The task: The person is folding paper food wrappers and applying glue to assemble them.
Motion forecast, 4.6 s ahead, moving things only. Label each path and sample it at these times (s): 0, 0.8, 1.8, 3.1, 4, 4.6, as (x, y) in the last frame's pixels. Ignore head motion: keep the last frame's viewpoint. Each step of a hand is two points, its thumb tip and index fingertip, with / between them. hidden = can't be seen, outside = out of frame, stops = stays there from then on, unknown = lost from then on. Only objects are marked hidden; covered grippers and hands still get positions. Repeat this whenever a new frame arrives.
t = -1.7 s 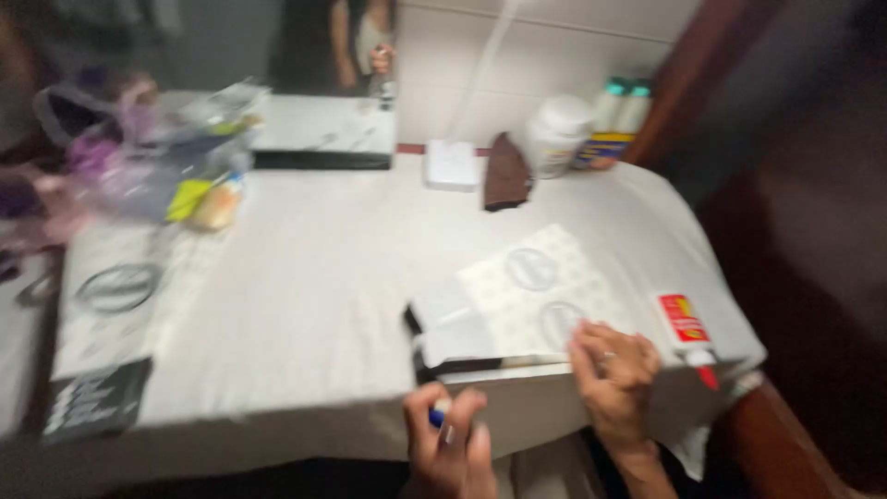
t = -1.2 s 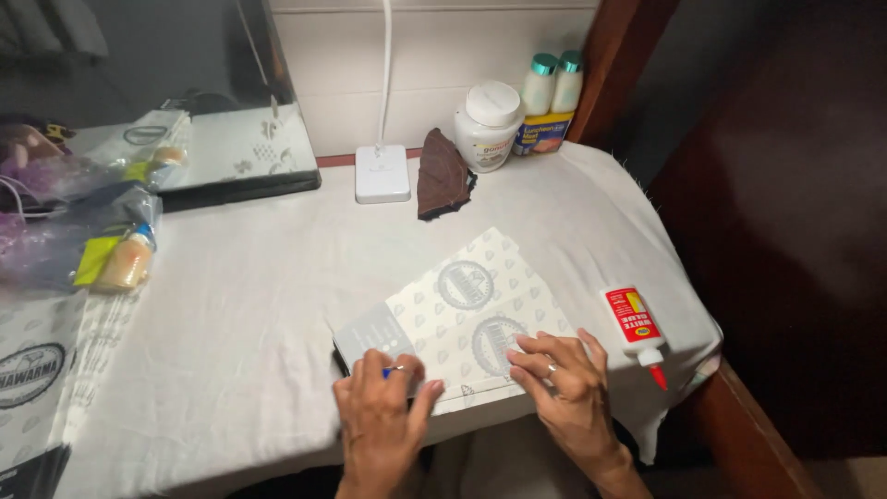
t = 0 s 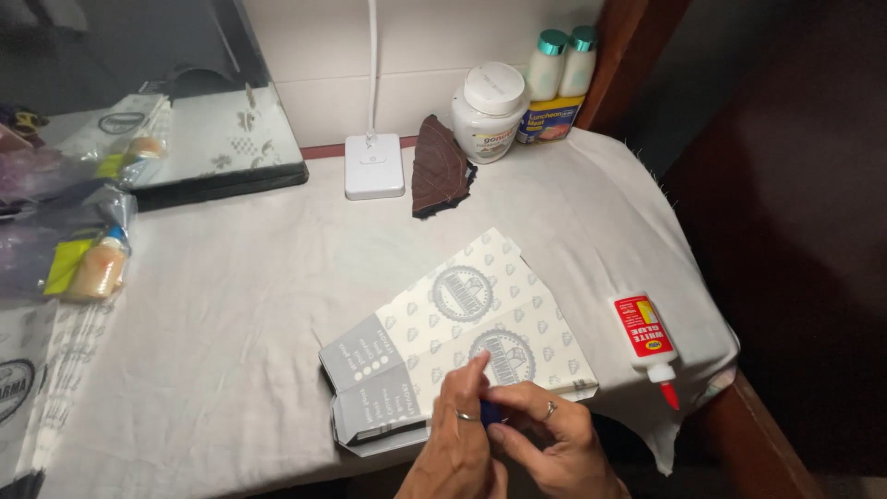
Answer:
small round blue and white jar: (491, 412) (465, 423) (497, 418) (531, 396) (441, 425) (424, 419)
left hand: (479, 449)/(485, 355) (443, 407)/(431, 412) (440, 407)/(431, 403) (388, 418)/(393, 400) (467, 423)/(458, 437) (452, 425)/(447, 424)
right hand: (493, 434)/(486, 393) (457, 439)/(462, 402) (487, 433)/(491, 398) (531, 407)/(527, 375) (487, 425)/(476, 409) (492, 423)/(485, 411)

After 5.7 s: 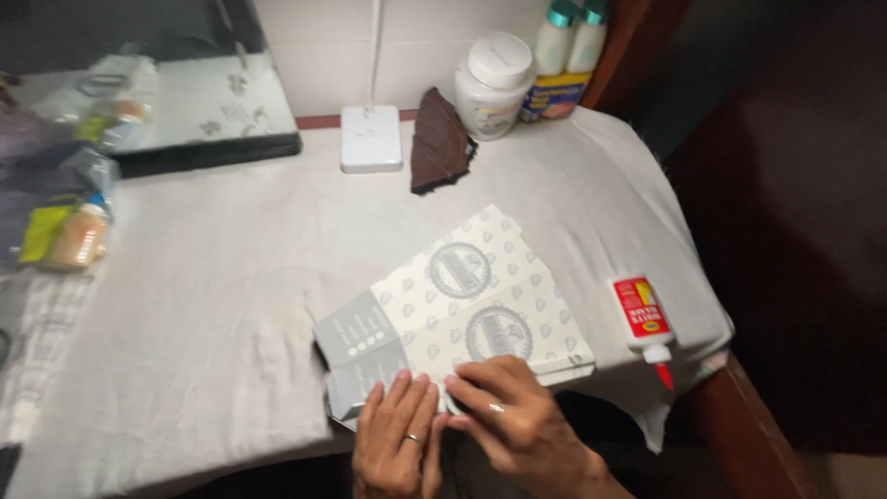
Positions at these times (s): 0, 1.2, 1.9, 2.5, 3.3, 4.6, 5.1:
printed shawarma paper wrapper: (450, 316) (451, 315) (449, 317) (443, 301) (455, 306) (448, 334) (452, 334)
small round blue and white jar: (457, 399) (584, 296) stops
left hand: (442, 415)/(436, 391) (413, 398)/(424, 401) (455, 412)/(451, 418) (445, 417)/(432, 398) (463, 392)/(428, 364) (389, 368)/(395, 367) (386, 372)/(394, 367)
right hand: (450, 417)/(449, 384) (561, 305)/(555, 296) (480, 373)/(494, 396) (457, 365)/(463, 369) (426, 235)/(433, 242) (460, 378)/(458, 368) (520, 368)/(512, 362)

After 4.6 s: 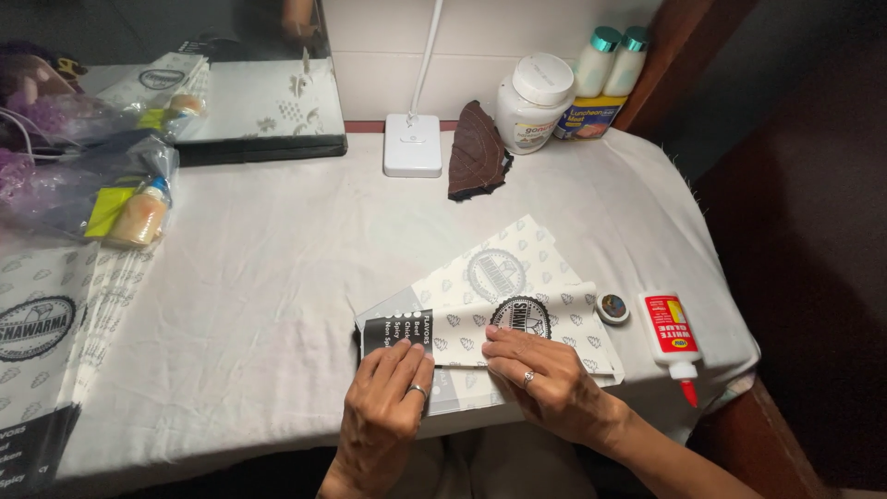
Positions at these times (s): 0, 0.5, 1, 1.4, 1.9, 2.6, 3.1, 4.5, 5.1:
small round blue and white jar: (613, 309) (613, 309) (613, 309) (613, 309) (613, 309) (613, 309) (535, 297) (361, 322) (606, 299)
left hand: (423, 360)/(429, 359) (420, 363)/(428, 359) (420, 363)/(428, 361) (423, 360)/(435, 360) (429, 361)/(446, 363) (470, 380)/(486, 366) (480, 404)/(509, 361) (496, 391)/(513, 354) (523, 403)/(511, 361)
right hand: (493, 374)/(491, 364) (548, 371)/(542, 363) (580, 369)/(575, 359) (577, 373)/(575, 366) (588, 372)/(592, 371) (605, 345)/(605, 337) (540, 317)/(522, 291) (377, 333)/(350, 327) (608, 324)/(600, 291)

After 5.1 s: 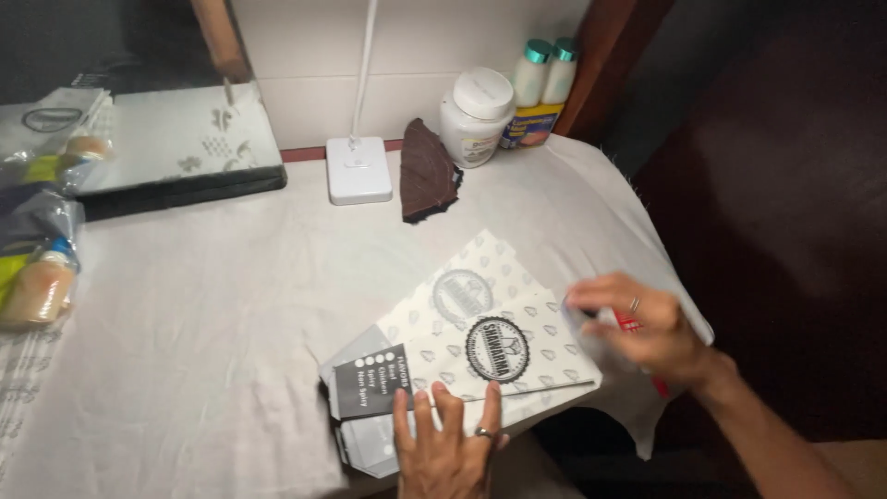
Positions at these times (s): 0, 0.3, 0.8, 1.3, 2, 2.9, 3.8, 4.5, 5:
printed shawarma paper wrapper: (464, 360) (470, 363) (449, 382) (462, 360) (341, 301) (221, 410) stops
printed shawarma paper wrapper: (456, 302) (456, 302) (456, 302) (456, 302) (456, 302) (457, 345) stops
small round blue and white jar: (578, 309) (587, 373) (408, 366) (531, 301) (577, 272) stops
left hand: (510, 426)/(493, 386) (464, 394)/(489, 377) (486, 415)/(486, 421) (469, 396)/(480, 377) (271, 353)/(285, 320) (398, 472)/(352, 400) (407, 460)/(366, 432) (413, 461)/(377, 432) (416, 465)/(378, 438)
right hand: (583, 333)/(571, 301) (592, 395)/(575, 374) (407, 380)/(386, 373) (528, 317)/(513, 301) (545, 389)/(541, 373) (563, 407)/(569, 342) (511, 427)/(513, 415) stops

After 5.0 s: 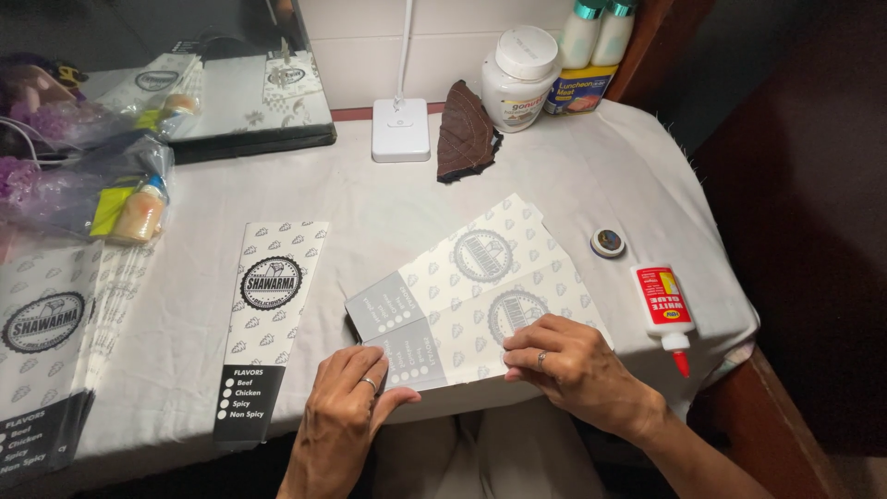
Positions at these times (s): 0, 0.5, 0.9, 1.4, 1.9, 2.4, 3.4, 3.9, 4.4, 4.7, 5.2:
left hand: (419, 396)/(387, 367) (418, 392)/(388, 367) (420, 389)/(391, 365) (415, 381)/(400, 380) (403, 386)/(392, 383) (390, 381)/(383, 383) (387, 431)/(419, 374) (426, 390)/(448, 369) (418, 380)/(460, 364) (396, 374)/(477, 357) (395, 378)/(486, 359)
right hand: (503, 371)/(507, 361) (504, 373)/(509, 359) (496, 362)/(510, 361) (496, 357)/(512, 359) (450, 369)/(451, 373) (446, 368)/(452, 370) (446, 372)/(459, 368) (481, 360)/(493, 360) (482, 369)/(501, 359) (511, 353)/(526, 351) (509, 364)/(534, 354)

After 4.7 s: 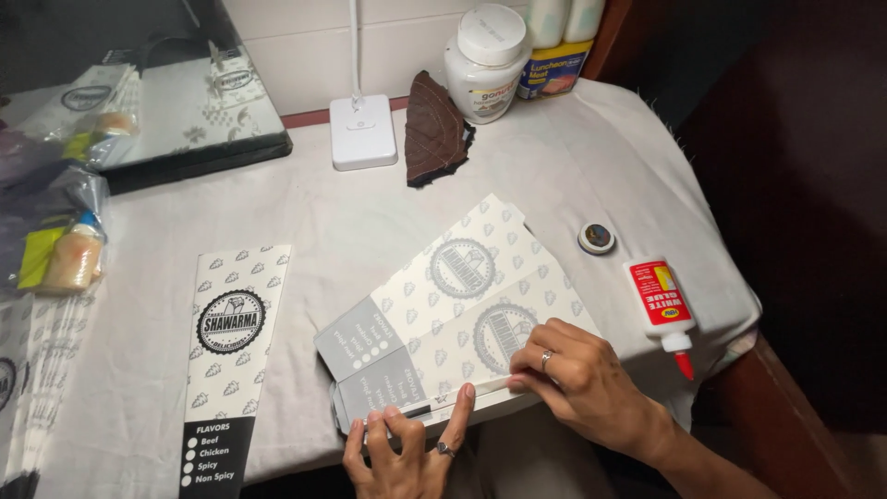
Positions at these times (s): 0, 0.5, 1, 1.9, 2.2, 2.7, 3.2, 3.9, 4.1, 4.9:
small round blue and white jar: (597, 238) (597, 238) (597, 238) (593, 268) (546, 382) (534, 386) (533, 392) (577, 369) (454, 408) (412, 412)
left hand: (381, 410)/(467, 384) (381, 415)/(477, 387) (375, 416)/(480, 388) (377, 418)/(481, 385) (379, 416)/(480, 385) (383, 415)/(481, 387) (382, 418)/(478, 389) (410, 406)/(435, 397) (440, 435)/(429, 400) (455, 427)/(430, 401)
right hand: (504, 375)/(520, 372) (503, 382)/(529, 370) (527, 366)/(545, 367) (580, 286)/(578, 262) (553, 391)/(534, 387) (538, 395)/(519, 377) (533, 408)/(520, 386) (572, 388)/(567, 365) (457, 426)/(447, 400) (491, 415)/(481, 394)

